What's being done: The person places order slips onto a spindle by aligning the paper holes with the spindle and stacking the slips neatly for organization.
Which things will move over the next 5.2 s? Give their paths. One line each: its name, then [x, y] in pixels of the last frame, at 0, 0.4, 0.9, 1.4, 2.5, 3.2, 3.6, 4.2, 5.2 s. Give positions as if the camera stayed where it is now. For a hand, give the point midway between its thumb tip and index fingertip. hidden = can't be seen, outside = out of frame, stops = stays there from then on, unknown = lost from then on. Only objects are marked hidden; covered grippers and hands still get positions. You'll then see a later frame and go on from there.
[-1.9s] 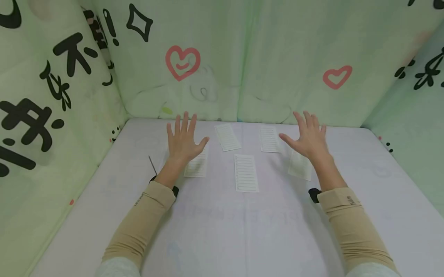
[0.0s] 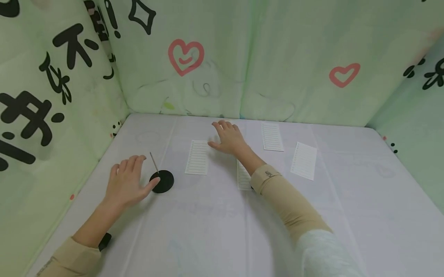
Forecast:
white lined order slip: [198, 157] [198, 157] [198, 157] [198, 157] [197, 157] [203, 147] [206, 151] [204, 158] [199, 185]
left hand: [159, 168] [162, 175] [165, 178] [166, 179] [167, 180] [167, 179] [167, 179] [155, 161] [184, 162]
right hand: [217, 133] [209, 141] [210, 141] [210, 142] [212, 139] [221, 132] [225, 135] [222, 138] [203, 158]

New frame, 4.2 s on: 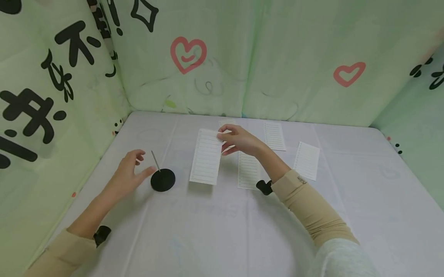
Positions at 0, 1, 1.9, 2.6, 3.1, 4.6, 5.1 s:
white lined order slip: [206, 157] [200, 185] [196, 185] [178, 164] [172, 159] stops
left hand: [157, 160] [186, 161] [181, 163] [160, 148] [153, 145] [156, 149] [155, 148]
right hand: [224, 137] [205, 157] [202, 165] [203, 169] [202, 166] stops

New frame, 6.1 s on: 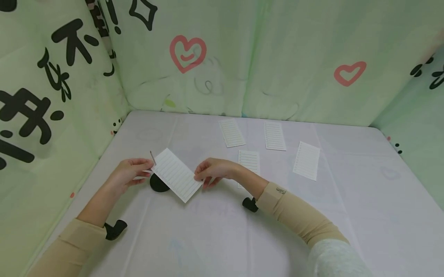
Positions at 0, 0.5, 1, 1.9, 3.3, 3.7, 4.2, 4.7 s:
white lined order slip: [176, 175] [179, 183] [180, 185] stops
left hand: [163, 163] [166, 171] [167, 174] stops
right hand: [203, 178] [204, 185] [205, 187] [205, 188] [258, 154] [260, 155] stops

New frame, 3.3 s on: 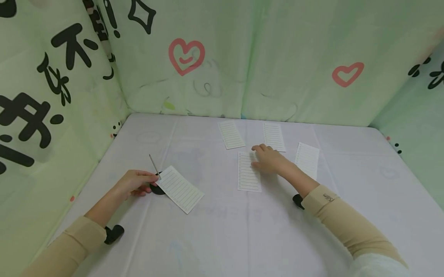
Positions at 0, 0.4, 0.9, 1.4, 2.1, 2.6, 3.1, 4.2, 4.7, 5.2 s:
white lined order slip: [248, 172] [248, 172] [249, 171] [249, 171] [248, 169] [241, 169] [230, 166] [211, 185] [212, 189] [209, 188]
left hand: [166, 178] [167, 178] [167, 178] [167, 178] [167, 178] [166, 177] [159, 172] [193, 162] [196, 169] [193, 167]
right hand: [257, 155] [260, 156] [260, 157] [260, 158] [260, 154] [255, 153] [242, 150] [220, 163] [217, 168] [216, 168]

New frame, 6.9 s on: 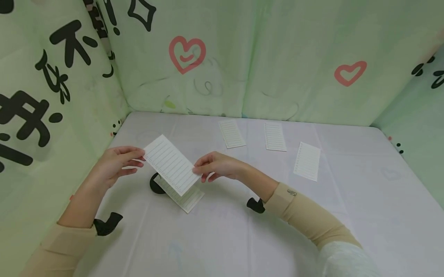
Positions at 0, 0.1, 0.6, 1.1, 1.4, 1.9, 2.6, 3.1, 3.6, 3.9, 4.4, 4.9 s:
white lined order slip: [171, 164] [171, 165] [172, 163] [171, 163] [172, 164] [173, 165] [173, 167] [177, 177] [178, 184] [180, 187] stops
left hand: [153, 152] [153, 152] [153, 151] [153, 151] [154, 151] [156, 152] [157, 155] [162, 167] [165, 174] [165, 177] stops
right hand: [200, 172] [200, 172] [200, 171] [199, 171] [199, 172] [199, 174] [199, 176] [203, 183] [205, 189] stops

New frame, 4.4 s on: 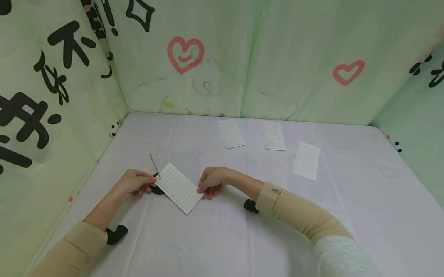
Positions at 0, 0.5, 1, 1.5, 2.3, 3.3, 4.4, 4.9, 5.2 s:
right hand: [205, 192] [206, 191] [216, 153] [232, 129] [240, 130] [241, 132] [238, 131] stops

